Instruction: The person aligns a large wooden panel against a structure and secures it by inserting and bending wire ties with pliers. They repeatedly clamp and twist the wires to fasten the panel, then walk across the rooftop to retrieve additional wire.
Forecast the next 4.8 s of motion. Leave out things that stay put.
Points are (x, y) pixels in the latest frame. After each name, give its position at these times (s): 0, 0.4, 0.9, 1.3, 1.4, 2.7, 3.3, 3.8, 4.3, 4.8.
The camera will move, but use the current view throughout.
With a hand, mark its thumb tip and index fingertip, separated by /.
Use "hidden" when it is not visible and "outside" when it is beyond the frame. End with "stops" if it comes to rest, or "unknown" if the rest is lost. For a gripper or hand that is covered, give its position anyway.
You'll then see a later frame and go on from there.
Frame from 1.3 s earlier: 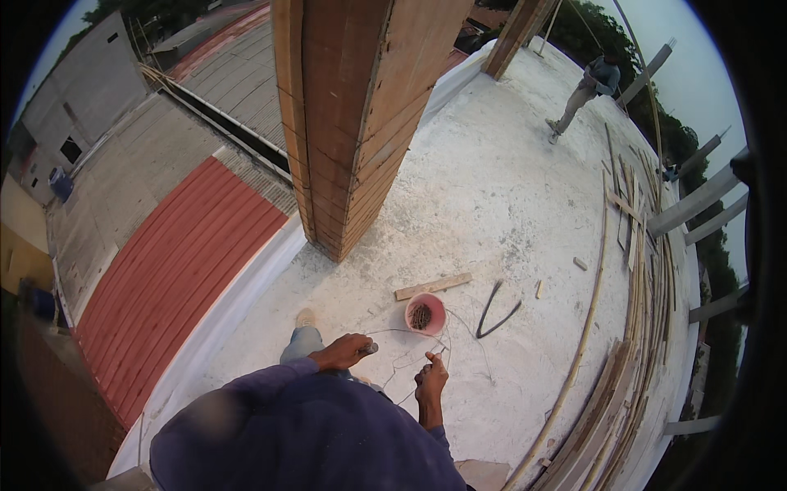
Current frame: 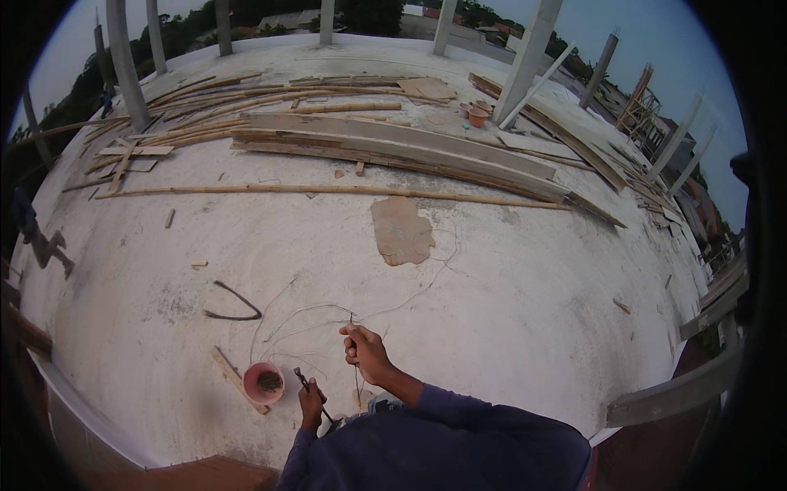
dark metal pincer pliers: (310, 393) (324, 387) (405, 375) (471, 348) (486, 323) (608, 246) (632, 236) (652, 229) (662, 228) (660, 223)
long thin tie wire: (352, 324) (410, 355) (459, 336) (507, 325) (506, 288) (614, 236) (636, 230) (657, 225) (665, 224) (663, 219)
left hand: (310, 378)/(317, 393) (329, 375)/(334, 389) (421, 371)/(419, 386) (482, 345)/(473, 358) (494, 312)/(492, 327) (611, 244)/(610, 250) (633, 235)/(634, 240) (654, 228)/(653, 232) (663, 228)/(663, 232) (662, 223)/(662, 226)
right hand: (352, 328)/(343, 335) (408, 356)/(395, 361) (461, 338)/(444, 339) (516, 336)/(504, 342) (579, 320)/(571, 318) (574, 352)/(573, 356) (619, 306)/(616, 310) (626, 299)/(624, 301) (653, 288)/(652, 290) (649, 280)/(648, 282)

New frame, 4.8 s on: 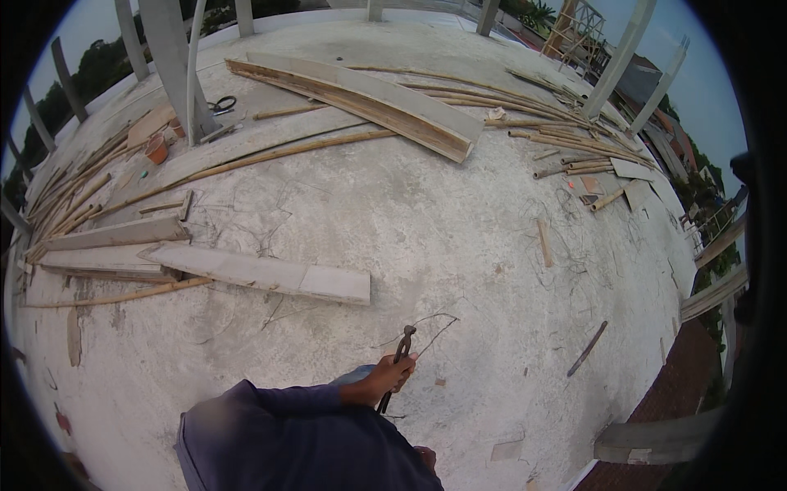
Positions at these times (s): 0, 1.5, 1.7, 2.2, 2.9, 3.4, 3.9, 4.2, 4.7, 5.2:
dark metal pincer pliers: (398, 360) (513, 141) (520, 120) (510, 86) (482, 61) (457, 35) (435, 25) (426, 19) (400, 10) (393, 9)
long thin tie wire: (443, 329) (518, 126) (524, 108) (508, 74) (466, 50) (446, 28) (427, 19) (418, 13) (394, 6) (388, 6)
left hand: (416, 355)/(406, 372) (515, 138)/(518, 146) (521, 118)/(524, 124) (510, 84)/(513, 88) (475, 58)/(482, 61) (454, 34)/(459, 36) (434, 23)/(439, 26) (424, 18)/(428, 20) (399, 9)/(402, 11) (391, 8)/(394, 9)
right hand: (415, 443)/(415, 442) (519, 226)/(517, 233) (526, 243)/(525, 247) (531, 192)/(529, 196) (514, 104)/(515, 107) (486, 92)/(487, 94) (458, 72)/(458, 74) (433, 42)/(433, 43) (434, 56)/(435, 58) (415, 49)/(417, 52)

